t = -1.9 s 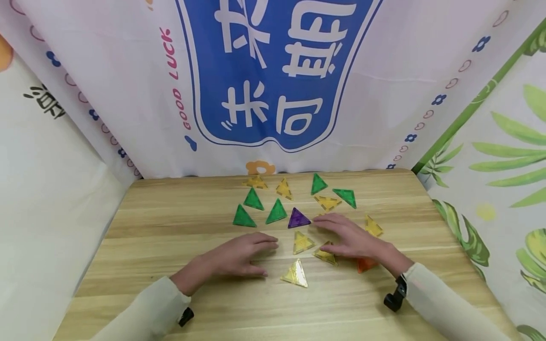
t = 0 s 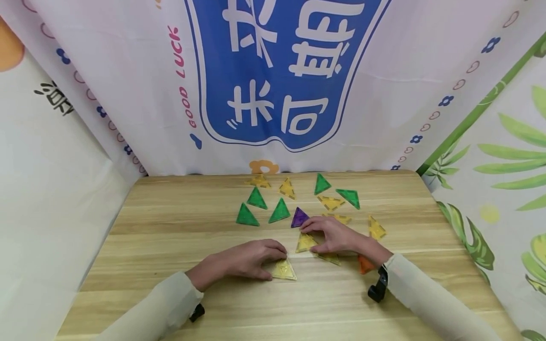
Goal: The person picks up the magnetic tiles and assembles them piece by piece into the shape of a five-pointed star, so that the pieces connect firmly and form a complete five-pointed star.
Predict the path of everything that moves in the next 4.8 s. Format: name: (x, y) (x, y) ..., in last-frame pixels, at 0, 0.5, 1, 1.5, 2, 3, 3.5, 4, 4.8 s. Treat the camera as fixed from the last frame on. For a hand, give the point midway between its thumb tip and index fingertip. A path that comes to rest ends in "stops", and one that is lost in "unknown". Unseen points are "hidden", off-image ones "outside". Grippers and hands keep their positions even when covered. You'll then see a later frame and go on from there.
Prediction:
yellow equilateral triangle tile: (284, 271) (261, 258) (258, 255) stops
yellow equilateral triangle tile: (305, 243) (294, 248) (280, 251) (276, 251) (274, 251) (273, 248) (272, 246) stops
purple triangle tile: (299, 219) (299, 219) (299, 219) (299, 219) (299, 219) (300, 220) (301, 224) (297, 236) (285, 245)
left hand: (273, 267) (251, 255) (247, 251) (247, 250) (254, 251) stops
right hand: (297, 241) (286, 246) (272, 249) (268, 249) (271, 245) (293, 219) (293, 222) (288, 234) (277, 243)

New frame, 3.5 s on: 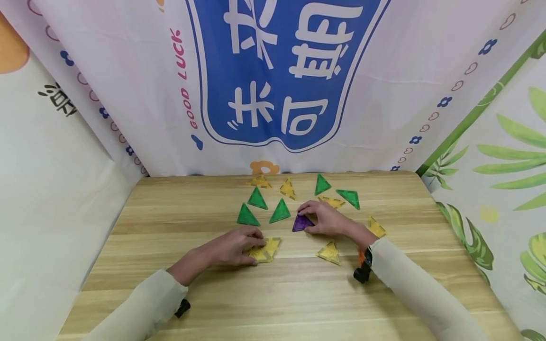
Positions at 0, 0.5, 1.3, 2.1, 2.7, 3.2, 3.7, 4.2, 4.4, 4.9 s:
yellow equilateral triangle tile: (260, 254) (261, 252) (261, 251) (265, 261) (264, 263) (260, 265) (261, 266) (263, 264) (265, 265) (269, 266)
purple triangle tile: (301, 224) (297, 236) (286, 245) (286, 238) (279, 236) (272, 236) (272, 235) (273, 236) (274, 235) (277, 236)
yellow equilateral triangle tile: (329, 253) (329, 253) (329, 253) (329, 253) (329, 253) (329, 253) (329, 253) (315, 249) (308, 247) (299, 244)
left hand: (255, 253) (255, 251) (257, 250) (265, 246) (261, 247) (255, 250) (255, 250) (258, 251) (259, 252) (263, 251)
right hand: (294, 222) (289, 234) (277, 243) (288, 237) (314, 244) (322, 253) (322, 254) (308, 250) (302, 248) (292, 243)

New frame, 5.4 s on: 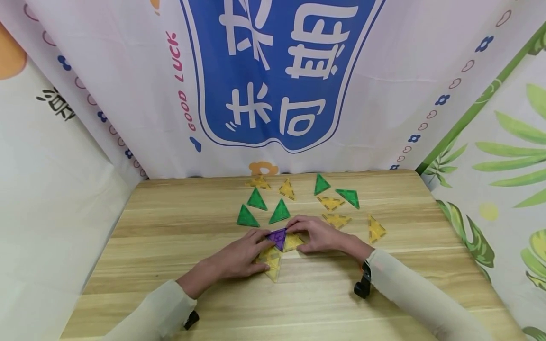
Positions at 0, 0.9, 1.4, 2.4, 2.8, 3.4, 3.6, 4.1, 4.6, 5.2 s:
yellow equilateral triangle tile: (272, 269) (273, 268) (273, 267) (267, 266) (266, 266) (266, 265) (266, 266) (265, 266) (265, 266) (250, 269)
yellow equilateral triangle tile: (271, 254) (271, 254) (270, 254) (263, 254) (263, 254) (262, 253) (262, 254) (262, 254) (261, 254) (246, 257)
purple triangle tile: (278, 238) (279, 238) (276, 237) (268, 237) (268, 237) (268, 237) (268, 237) (268, 237) (267, 237) (252, 240)
yellow equilateral triangle tile: (292, 242) (292, 240) (289, 239) (281, 237) (281, 237) (281, 237) (280, 237) (279, 237) (277, 236) (263, 240)
orange triangle tile: (366, 266) (366, 266) (367, 258) (365, 262) (344, 261) (310, 261) (300, 263) (288, 266) (278, 266) (263, 269)
right hand: (283, 241) (321, 247) (345, 255) (349, 261) (330, 260) (297, 260) (287, 263) (274, 266) (272, 260) (261, 258)

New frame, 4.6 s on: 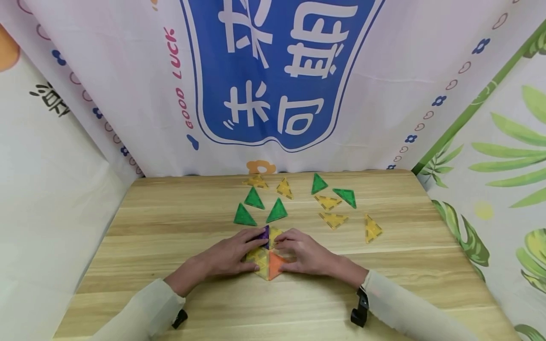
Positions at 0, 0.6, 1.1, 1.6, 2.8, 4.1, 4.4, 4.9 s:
yellow equilateral triangle tile: (262, 265) (247, 268) (219, 269) (195, 262) (167, 251) stops
yellow equilateral triangle tile: (258, 253) (243, 255) (215, 256) (192, 248) (163, 239) stops
purple triangle tile: (264, 236) (249, 238) (224, 239) (201, 233) (173, 224) stops
yellow equilateral triangle tile: (275, 235) (260, 239) (234, 239) (213, 233) (185, 223) stops
orange triangle tile: (276, 265) (260, 268) (234, 268) (211, 260) (181, 248) hidden (180, 244) (180, 244)
left hand: (257, 252) (241, 255) (214, 256) (193, 248) (165, 239) (221, 220) (230, 213) (241, 213)
right hand: (269, 259) (259, 257) (233, 256) (212, 248) (184, 237) (256, 210) (268, 210) (266, 211)

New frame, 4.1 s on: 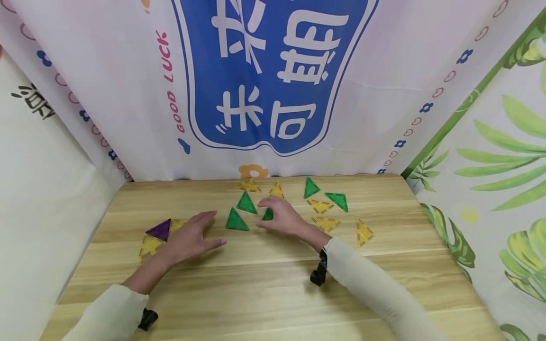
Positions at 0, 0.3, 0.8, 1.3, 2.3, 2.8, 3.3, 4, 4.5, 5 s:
green triangle tile: (236, 221) (236, 221) (238, 222) (238, 221) (224, 223) (226, 227) (232, 227) (232, 230) stops
green triangle tile: (269, 215) (270, 217) (270, 216) (269, 216) (263, 223) (252, 226) (251, 228) (252, 229) (250, 238) (247, 234)
left hand: (213, 225) (222, 218) (233, 218) (234, 218) (220, 226) (222, 229) (228, 228) (231, 228) (230, 228) (227, 231)
right hand: (249, 215) (261, 215) (259, 216) (257, 215) (252, 224) (241, 228) (240, 229) (241, 230) (240, 240) (237, 236)

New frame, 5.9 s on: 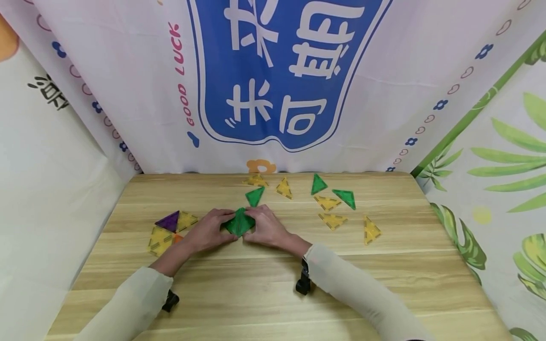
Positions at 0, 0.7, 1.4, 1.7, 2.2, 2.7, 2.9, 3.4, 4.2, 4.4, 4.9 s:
green triangle tile: (255, 196) (255, 196) (256, 196) (256, 197) (257, 199) (261, 206) (261, 207) (266, 209) (272, 206) (272, 207) (270, 211)
amber right-angled triangle tile: (284, 189) (284, 189) (285, 189) (286, 191) (288, 197) (286, 202) (289, 202) (293, 206) (287, 206) (284, 207) (281, 211)
left hand: (229, 225) (235, 213) (250, 202) (251, 203) (252, 205) (256, 211) (256, 212) (261, 214) (266, 211) (267, 211) (266, 216)
right hand: (237, 222) (252, 210) (274, 194) (279, 196) (282, 198) (280, 202) (282, 203) (284, 203) (282, 202) (280, 204) (277, 207)

